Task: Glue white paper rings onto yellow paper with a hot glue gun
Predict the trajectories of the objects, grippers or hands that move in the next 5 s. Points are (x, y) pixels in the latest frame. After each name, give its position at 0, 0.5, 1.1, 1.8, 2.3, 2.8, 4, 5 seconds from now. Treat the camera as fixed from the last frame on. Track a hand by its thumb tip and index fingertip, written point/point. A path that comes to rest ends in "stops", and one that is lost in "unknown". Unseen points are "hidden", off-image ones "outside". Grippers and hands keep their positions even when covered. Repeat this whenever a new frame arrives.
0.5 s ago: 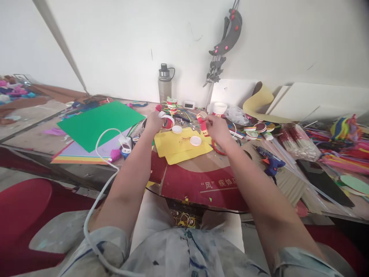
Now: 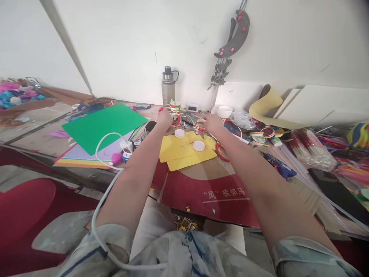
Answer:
stack of yellow paper: (184, 152) (184, 152) (184, 152) (184, 152) (184, 152) (186, 150) (196, 153) (188, 150)
white paper cup bottom: (179, 133) (179, 133) (186, 133) (196, 132) (213, 129) (199, 118) hidden (186, 131)
white paper cup bottom: (198, 145) (198, 145) (199, 135) (200, 132) (218, 128) (200, 117) (194, 125) (194, 125)
left hand: (172, 119)/(171, 112) (176, 125)/(174, 116) (185, 130)/(180, 126) (193, 132)/(197, 131) (194, 131)/(193, 126) (177, 143)/(171, 137) (185, 142)/(182, 138) (181, 142)/(177, 140)
right hand: (202, 122)/(202, 122) (201, 126)/(201, 120) (199, 140)/(196, 133) (198, 137)/(197, 125) (211, 127)/(211, 123) (198, 122)/(198, 114) (226, 117)/(218, 123) unknown

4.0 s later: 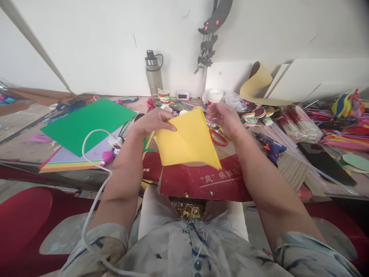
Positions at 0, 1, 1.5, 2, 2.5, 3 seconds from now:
stack of yellow paper: (187, 140) (180, 139) (182, 145) (177, 125) (187, 116) (161, 82)
yellow paper sheet: hidden hidden hidden hidden (174, 149) (186, 141)
left hand: (176, 131)/(174, 128) (173, 133)/(169, 131) (175, 137)/(174, 133) (170, 125)/(172, 118) (175, 120)/(178, 116) (160, 96)/(158, 96)

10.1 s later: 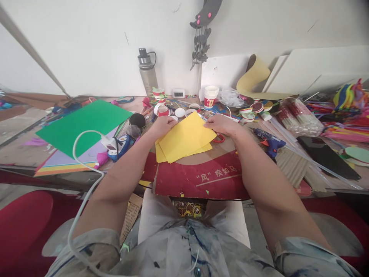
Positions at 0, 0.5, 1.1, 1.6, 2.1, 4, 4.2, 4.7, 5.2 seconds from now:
blue hot glue gun: (270, 142) (270, 142) (270, 142) (270, 142) (270, 142) (263, 123) (269, 127) (227, 86) (218, 108)
stack of yellow paper: (185, 138) (188, 132) (181, 146) (183, 147) (187, 139) (181, 147) (182, 147) (181, 145) (183, 147)
brown cardboard piece: (291, 165) (291, 165) (291, 165) (291, 165) (291, 165) (256, 142) (258, 144) (267, 142) (267, 142)
left hand: (175, 122)/(173, 128) (179, 117)/(174, 120) (175, 134)/(173, 134) (176, 133)/(174, 133) (179, 123)/(176, 125) (184, 140)/(179, 131) (184, 140)/(179, 132) (185, 133)/(183, 121) (193, 154)/(190, 139)
right hand: (204, 127)/(209, 130) (204, 112)/(207, 119) (197, 120)/(200, 129) (198, 127)/(201, 130) (204, 99)/(196, 116) (263, 135)/(265, 126) (263, 139)/(266, 128) (217, 106)/(224, 94) (208, 117)/(212, 111)

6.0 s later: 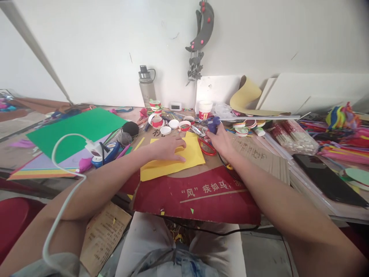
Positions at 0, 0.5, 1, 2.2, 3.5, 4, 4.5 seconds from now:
blue hot glue gun: (213, 124) (223, 117) (218, 116) (205, 120) (228, 110) (209, 126) (194, 138)
stack of yellow paper: (173, 157) (171, 156) (173, 156) (175, 155) (182, 147) stops
left hand: (185, 160)/(183, 150) (209, 152)/(203, 145) (187, 166)/(187, 150) (173, 137)/(174, 136) (165, 134)/(165, 133) unknown
right hand: (206, 132)/(210, 126) (214, 124)/(220, 119) (210, 124)/(214, 119) (201, 128)/(204, 110) (219, 115)/(222, 106) unknown

